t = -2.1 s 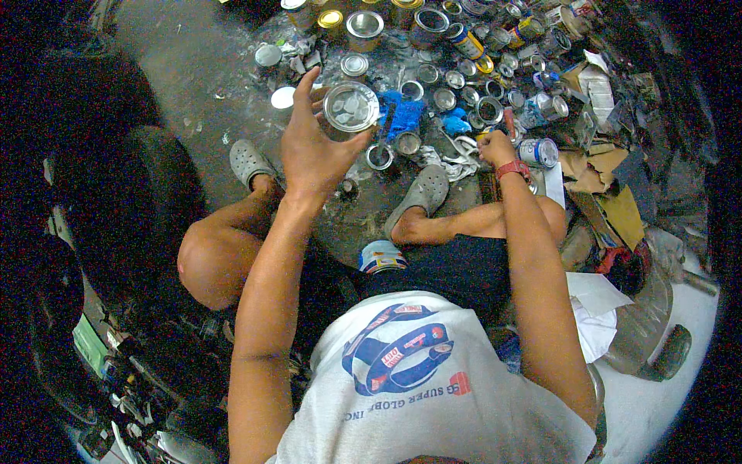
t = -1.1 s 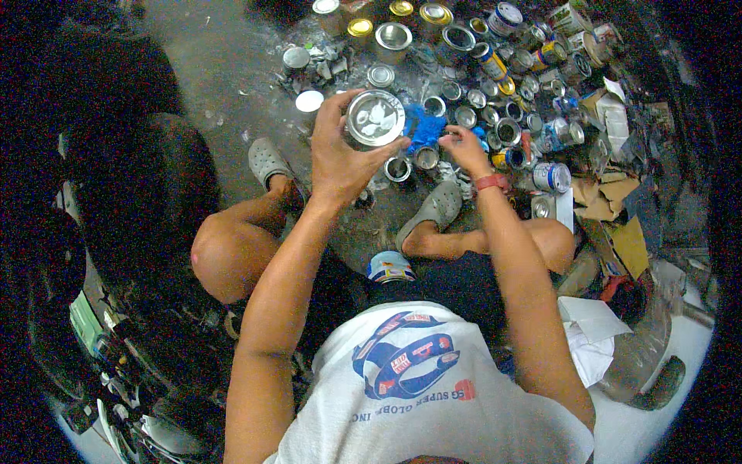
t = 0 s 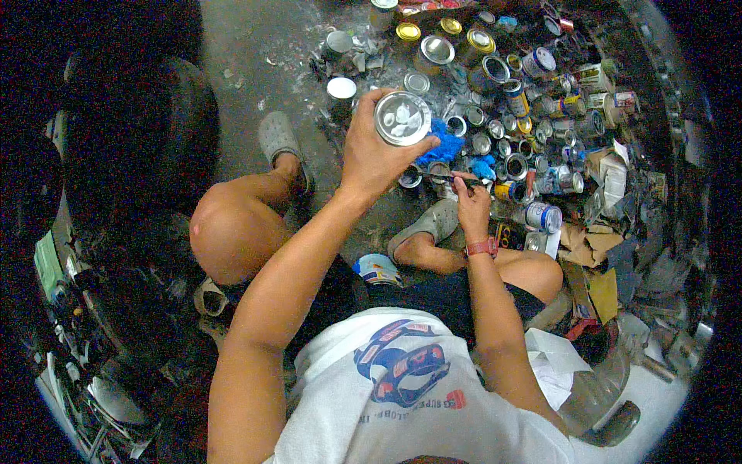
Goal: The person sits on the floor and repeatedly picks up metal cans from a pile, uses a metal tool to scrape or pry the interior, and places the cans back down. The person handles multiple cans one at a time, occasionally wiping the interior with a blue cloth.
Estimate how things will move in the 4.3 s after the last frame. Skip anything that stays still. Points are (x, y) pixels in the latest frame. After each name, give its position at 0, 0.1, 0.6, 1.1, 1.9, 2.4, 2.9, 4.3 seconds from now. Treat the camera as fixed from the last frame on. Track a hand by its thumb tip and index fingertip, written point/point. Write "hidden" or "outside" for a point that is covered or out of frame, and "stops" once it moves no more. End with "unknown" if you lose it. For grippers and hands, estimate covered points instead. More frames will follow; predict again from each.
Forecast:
small can of silver paint: (402, 118) (403, 120) (411, 117) (417, 114) (422, 92) (407, 107) (407, 105) (398, 100)
flat metal stirring stick: (459, 180) (458, 179) (471, 168) (477, 162) (478, 121) (505, 132) (545, 151) (444, 106)
left hand: (433, 142)/(390, 94) (431, 145)/(389, 93) (442, 145)/(398, 86) (451, 144)/(405, 82) (463, 124)/(416, 70) (436, 133)/(387, 83) (428, 124)/(391, 79) (421, 115)/(377, 78)
right hand: (456, 177)/(453, 174) (454, 178)/(452, 175) (465, 168)/(460, 167) (470, 161)/(465, 161) (486, 111)/(481, 116) (467, 100)/(463, 105) (447, 111)/(460, 112) (438, 107)/(445, 111)

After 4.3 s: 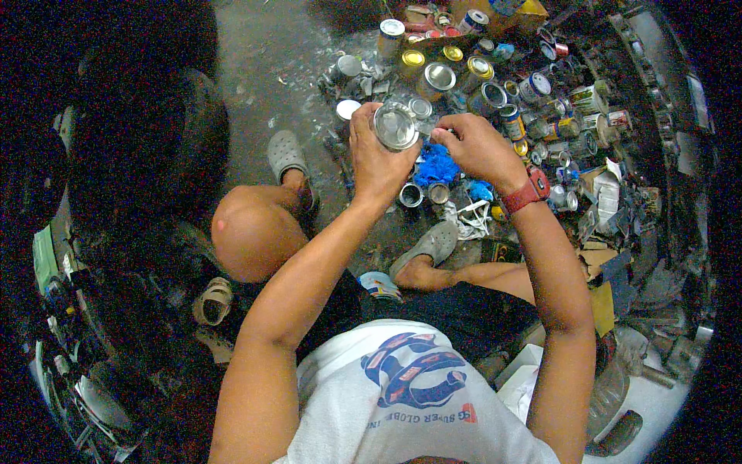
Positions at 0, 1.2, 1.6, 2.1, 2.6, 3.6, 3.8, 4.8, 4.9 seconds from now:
small can of silver paint: (395, 126) (398, 122) (404, 156) (422, 197) (441, 237) (429, 237) (427, 236) (431, 201) (431, 198)
flat metal stirring stick: (438, 132) (438, 176) (440, 176) hidden hidden hidden hidden hidden hidden
left hand: (417, 140)/(377, 105) (429, 145)/(388, 100) (430, 181)/(400, 131) (439, 228)/(420, 175) (442, 258)/(440, 201) (429, 228)/(427, 226) (425, 224)/(425, 223) (458, 142)/(454, 145) (461, 134)/(457, 138)
right hand: (433, 133)/(439, 137) (452, 165)/(448, 166) (437, 174)/(443, 169) (414, 217)/(443, 185) (426, 244)/(455, 219) (412, 244)/(444, 217) (406, 246)/(439, 217) (418, 218)/(443, 189) (419, 215)/(443, 186)

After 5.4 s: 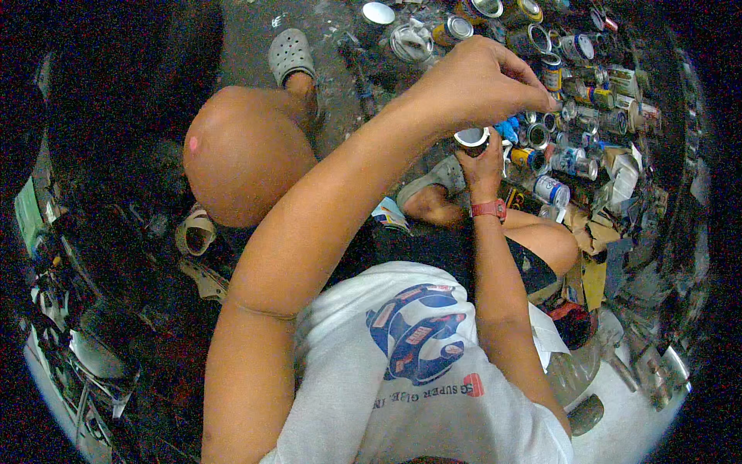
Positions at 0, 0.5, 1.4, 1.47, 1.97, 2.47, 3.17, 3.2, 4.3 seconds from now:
small can of silver paint: (471, 138) (471, 136) (472, 134) (471, 134) (469, 136) (464, 139) (437, 159) (435, 160) (416, 160)
left hand: (551, 112)/(533, 103) (548, 110)/(531, 103) (540, 117)/(527, 112) (540, 117)/(527, 112) (537, 119)/(525, 114) (513, 138)/(497, 130) (447, 193)/(445, 185) (443, 194)/(442, 187) (428, 210)/(430, 193)
right hand: (457, 149)/(487, 125) (461, 153)/(486, 125) (463, 146)/(486, 117) (463, 147)/(486, 117) (464, 150)/(485, 119) (442, 151)/(472, 129) (431, 180)/(458, 159) (432, 180)/(455, 160) (420, 185)/(439, 164)

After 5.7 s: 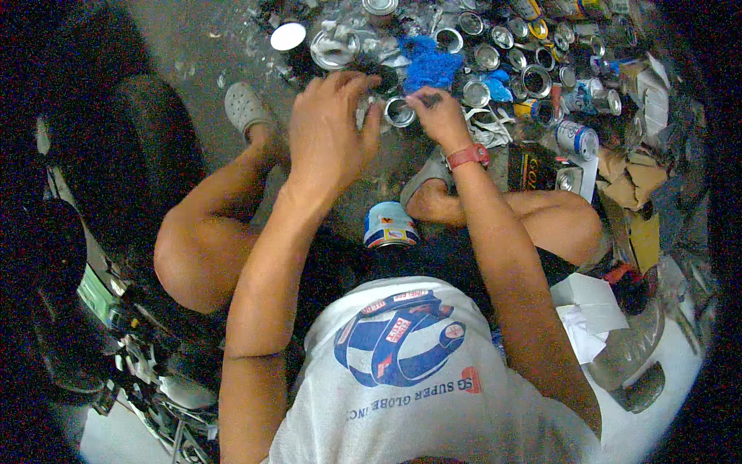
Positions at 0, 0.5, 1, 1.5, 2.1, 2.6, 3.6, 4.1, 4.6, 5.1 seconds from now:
small open can with dark interior: (399, 113) (399, 113) (399, 113) (399, 113) (422, 120) (429, 122) (410, 136) (431, 139) stops
flat metal stirring stick: (427, 101) (424, 117) (426, 115) (432, 117) (442, 132) (450, 133) (511, 168) (507, 182) (496, 161) (500, 170)
left hand: (376, 105)/(372, 82) (359, 86)/(344, 63) (365, 92)/(354, 68) (380, 112)/(367, 88) (426, 144)/(399, 113) (434, 142)/(413, 111) (390, 169)/(385, 92) (411, 174)/(413, 103) (413, 168)/(415, 102) (413, 168)/(415, 102)
right hand: (409, 101)/(415, 97) (410, 118)/(412, 111) (412, 118)/(414, 112) (421, 120)/(422, 113) (430, 127)/(432, 120) (437, 127)/(438, 124) (460, 179)/(455, 156) (463, 190)/(462, 171) (468, 168)/(468, 153) (460, 179)/(454, 158)

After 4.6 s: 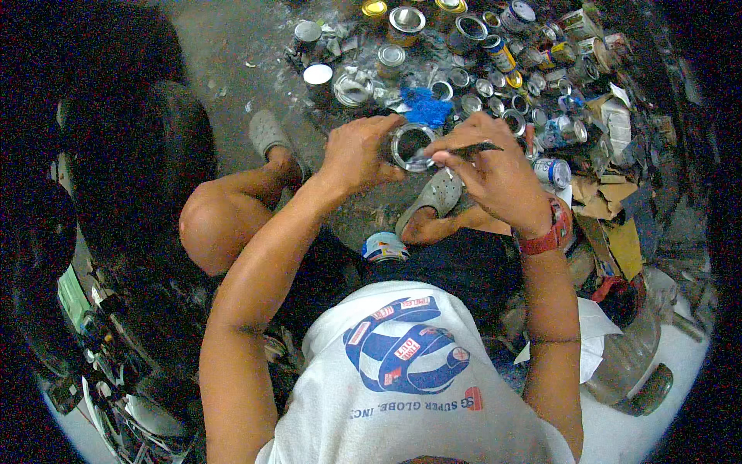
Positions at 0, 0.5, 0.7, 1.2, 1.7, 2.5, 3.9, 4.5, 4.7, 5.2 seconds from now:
small open can with dark interior: (413, 147) (414, 148) (415, 147) (413, 142) (411, 138) (414, 140) (402, 121) (420, 115) (430, 107) (438, 106)
flat metal stirring stick: (458, 151) (460, 155) (461, 154) (458, 160) (465, 151) (459, 151) (490, 125) (536, 98) (540, 92) (540, 98)
left hand: (399, 173)/(403, 123) (399, 174)/(402, 124) (397, 171)/(400, 122) (398, 170)/(402, 119) (396, 166)/(398, 112) (397, 164)/(400, 114) (399, 150)/(384, 106) (419, 146)/(398, 103) (430, 141)/(405, 96) (439, 138)/(417, 91)
right hand: (440, 155)/(439, 148) (435, 161)/(430, 149) (437, 162)/(430, 146) (440, 161)/(430, 149) (443, 152)/(441, 143) (436, 154)/(430, 142) (520, 115)/(501, 116) (625, 115)/(597, 102) (638, 111)/(612, 93) (615, 104)/(598, 94)

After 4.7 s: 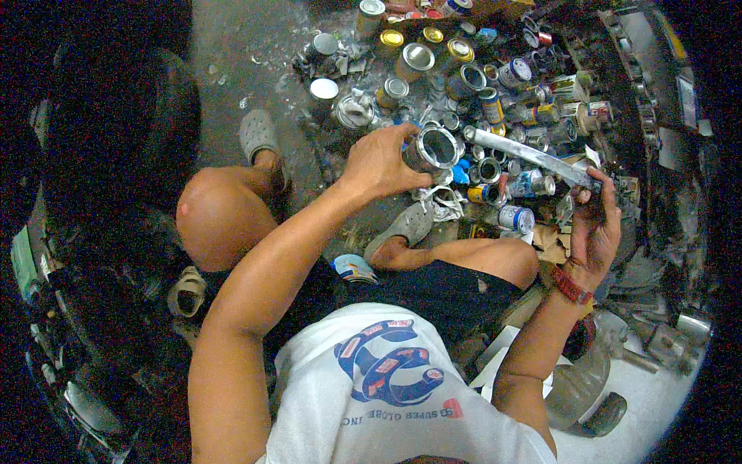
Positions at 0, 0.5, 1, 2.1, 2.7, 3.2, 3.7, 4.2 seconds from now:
small open can with dark interior: (434, 148) (443, 150) (439, 158) (447, 174) (400, 215) (387, 191) (387, 183) (387, 183)
flat metal stirring stick: (532, 155) (530, 160) (527, 172) (521, 190) (419, 208) (403, 183) (407, 177) (406, 176)
left hand: (427, 179)/(412, 132) (437, 178)/(425, 132) (430, 182)/(423, 133) (423, 194)/(429, 145) (379, 226)/(382, 191) (374, 204)/(368, 175) (361, 201)/(357, 172) (365, 169)/(336, 156)
right hand: (611, 184)/(593, 166) (593, 175)/(580, 165) (582, 176)/(562, 170) (535, 184)/(519, 181) (407, 214)/(406, 206) (396, 185)/(398, 188) (400, 178)/(401, 176) (398, 178)/(403, 181)

